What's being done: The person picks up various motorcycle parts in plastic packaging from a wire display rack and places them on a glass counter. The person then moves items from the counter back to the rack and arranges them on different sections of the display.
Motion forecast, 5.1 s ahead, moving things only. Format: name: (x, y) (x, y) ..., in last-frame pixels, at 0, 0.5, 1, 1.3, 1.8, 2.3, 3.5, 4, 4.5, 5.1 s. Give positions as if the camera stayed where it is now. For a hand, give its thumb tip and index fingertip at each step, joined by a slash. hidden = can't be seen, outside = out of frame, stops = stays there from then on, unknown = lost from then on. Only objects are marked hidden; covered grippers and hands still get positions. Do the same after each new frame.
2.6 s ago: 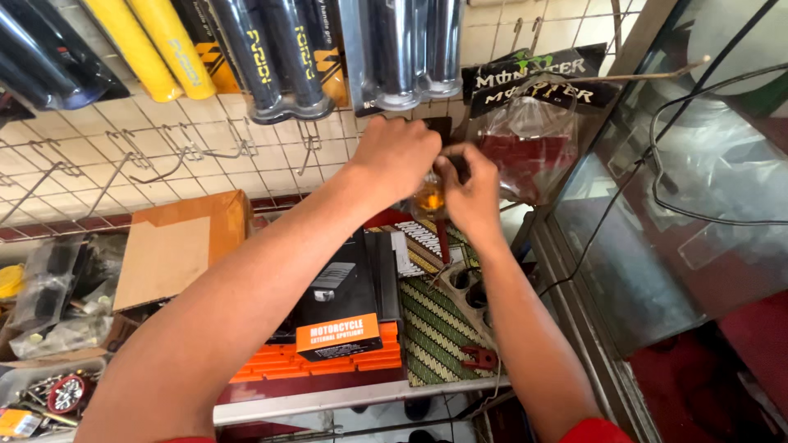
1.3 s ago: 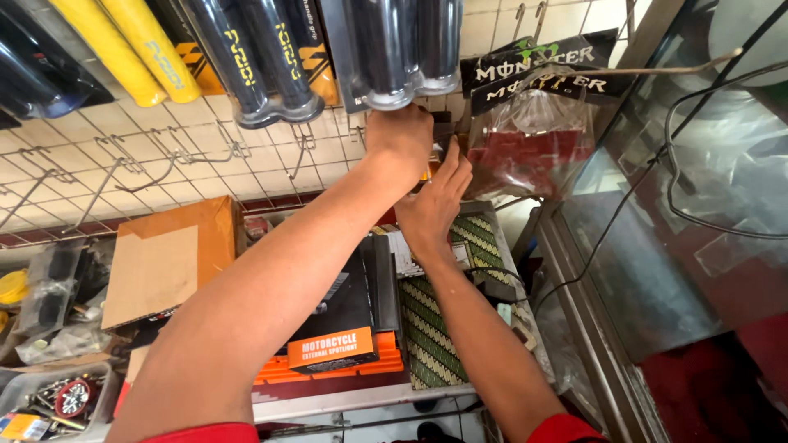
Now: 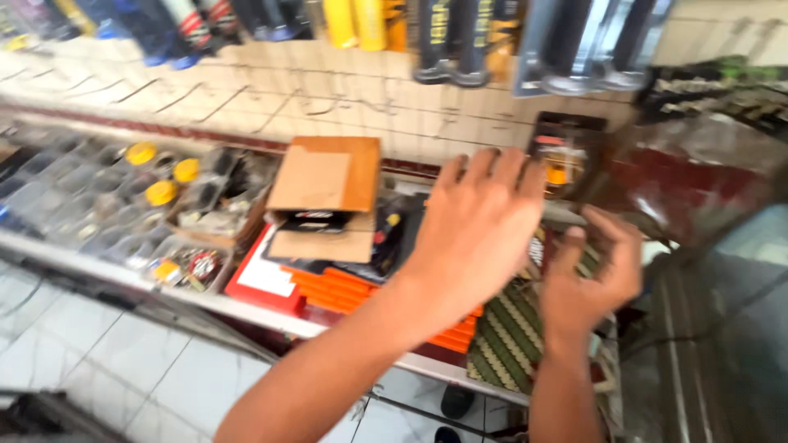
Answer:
left hand: (513, 213)/(526, 174) (199, 395)/(157, 353) outside outside unknown
right hand: (577, 229)/(588, 211) (295, 346)/(284, 334) outside outside unknown

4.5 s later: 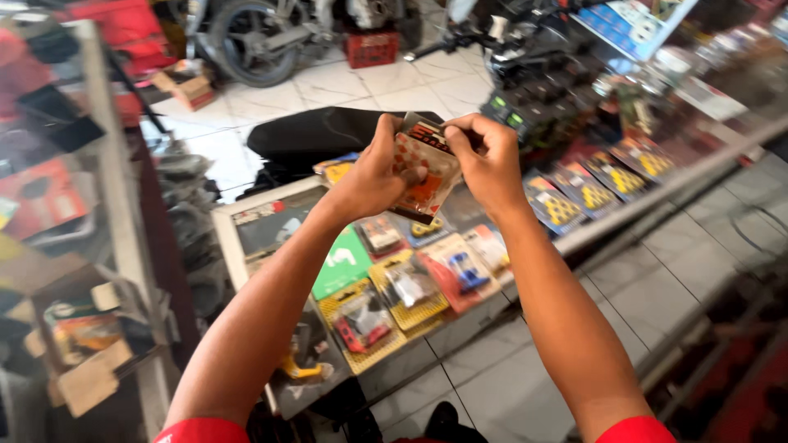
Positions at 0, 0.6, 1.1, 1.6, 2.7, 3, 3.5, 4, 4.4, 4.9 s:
checkered blister pack with orange part: (424, 167) (636, 242) outside outside outside outside hidden hidden hidden hidden
left hand: (422, 171)/(406, 130) (610, 244)/(617, 187) (768, 323)/(773, 284) outside outside unknown
right hand: (448, 130)/(442, 132) (673, 217)/(661, 223) outside outside outside unknown

